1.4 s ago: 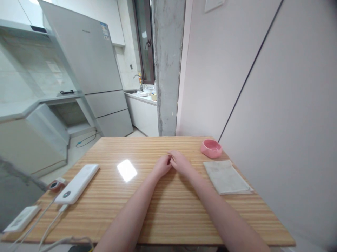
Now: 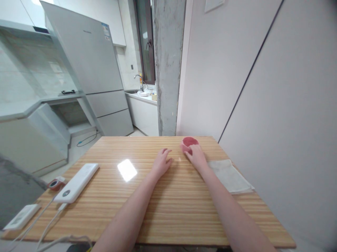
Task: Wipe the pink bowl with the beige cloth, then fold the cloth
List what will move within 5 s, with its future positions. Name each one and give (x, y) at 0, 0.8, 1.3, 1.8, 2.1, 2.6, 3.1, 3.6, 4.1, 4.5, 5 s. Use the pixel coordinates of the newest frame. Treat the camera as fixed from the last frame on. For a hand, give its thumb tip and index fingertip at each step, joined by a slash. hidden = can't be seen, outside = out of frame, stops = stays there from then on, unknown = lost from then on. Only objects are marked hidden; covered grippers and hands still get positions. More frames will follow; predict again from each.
pink bowl: (190, 145) (116, 150) (121, 151) (121, 151) (121, 151) (121, 151) (121, 151) (121, 151) (121, 151) (121, 151) (133, 147)
beige cloth: (229, 176) (229, 176) (232, 176) (179, 172) (135, 175) (110, 180) stops
left hand: (171, 160)/(172, 152) (128, 151)/(124, 149) (130, 150)/(125, 145) (173, 165)/(170, 151) (126, 169)/(129, 155) (161, 164)/(161, 161) (178, 158)/(181, 157) (178, 158)/(181, 158) (179, 159)/(181, 158) (143, 145)/(143, 142) (140, 149)/(139, 148)
right hand: (186, 152)/(187, 152) (177, 157)/(174, 157) (202, 162)/(201, 160) (180, 152)/(180, 153) (183, 152)/(182, 151) (182, 154)/(179, 153) (177, 159)/(172, 159) stops

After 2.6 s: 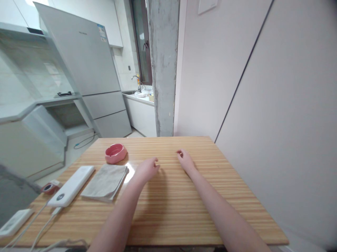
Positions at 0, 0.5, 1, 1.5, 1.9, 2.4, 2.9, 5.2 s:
pink bowl: (116, 153) (116, 153) (116, 153) (116, 153) (116, 153) (129, 148) (167, 153) hidden
beige cloth: (106, 182) (106, 182) (106, 182) (106, 182) (106, 182) (106, 182) (106, 182) (173, 154)
left hand: (157, 165)/(157, 162) (174, 159)/(177, 158) (175, 159)/(177, 158) (175, 159)/(178, 159) (139, 147)/(139, 143) (136, 150)/(135, 149) (170, 162)/(171, 162) unknown
right hand: (178, 155)/(176, 154) (173, 160)/(168, 159) (174, 160)/(168, 160) (174, 160)/(168, 159) (173, 159)/(170, 160) (174, 159)/(170, 160) (174, 152)/(174, 148) (169, 161)/(165, 155)

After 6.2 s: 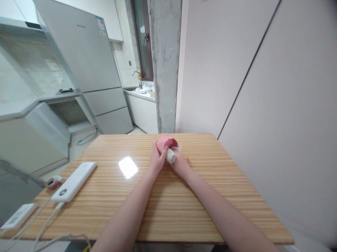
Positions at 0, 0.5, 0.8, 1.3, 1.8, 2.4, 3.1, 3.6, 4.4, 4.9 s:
left hand: (165, 147)/(161, 143) (171, 149)/(160, 140) (168, 148)/(161, 138) (171, 151)/(164, 140) (171, 151)/(160, 136) (173, 151)/(160, 137) (169, 149)/(161, 138) (172, 153)/(163, 138) stops

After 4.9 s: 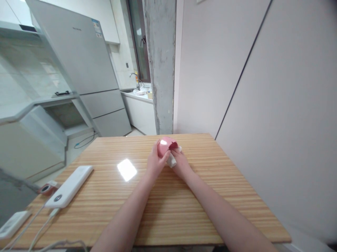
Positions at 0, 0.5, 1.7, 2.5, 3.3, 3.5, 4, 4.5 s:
pink bowl: (167, 146) (167, 146) (165, 146) (165, 145) (166, 146) (164, 148) (164, 148) (159, 151)
left hand: (169, 152)/(160, 140) (169, 151)/(157, 140) (167, 150)/(158, 140) (168, 149)/(156, 140) (167, 149)/(156, 141) (164, 147)/(159, 144) (164, 148)/(157, 143) (156, 146)/(155, 145)

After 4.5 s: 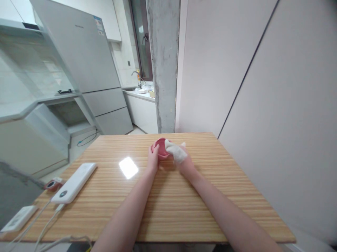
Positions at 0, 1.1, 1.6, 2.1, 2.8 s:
pink bowl: (162, 149) (174, 154) (171, 150) (170, 149) (176, 150)
left hand: (159, 145)/(157, 143) (167, 147)/(171, 145) (166, 145)/(168, 143) (164, 144)/(169, 142) (171, 150)/(172, 146)

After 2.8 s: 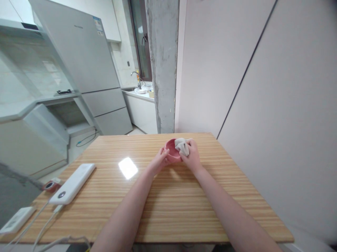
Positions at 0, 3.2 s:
pink bowl: (175, 150) (168, 152)
left hand: (170, 150)/(171, 146) (160, 144)/(166, 144)
right hand: (180, 152)/(179, 152) (181, 144)/(177, 140)

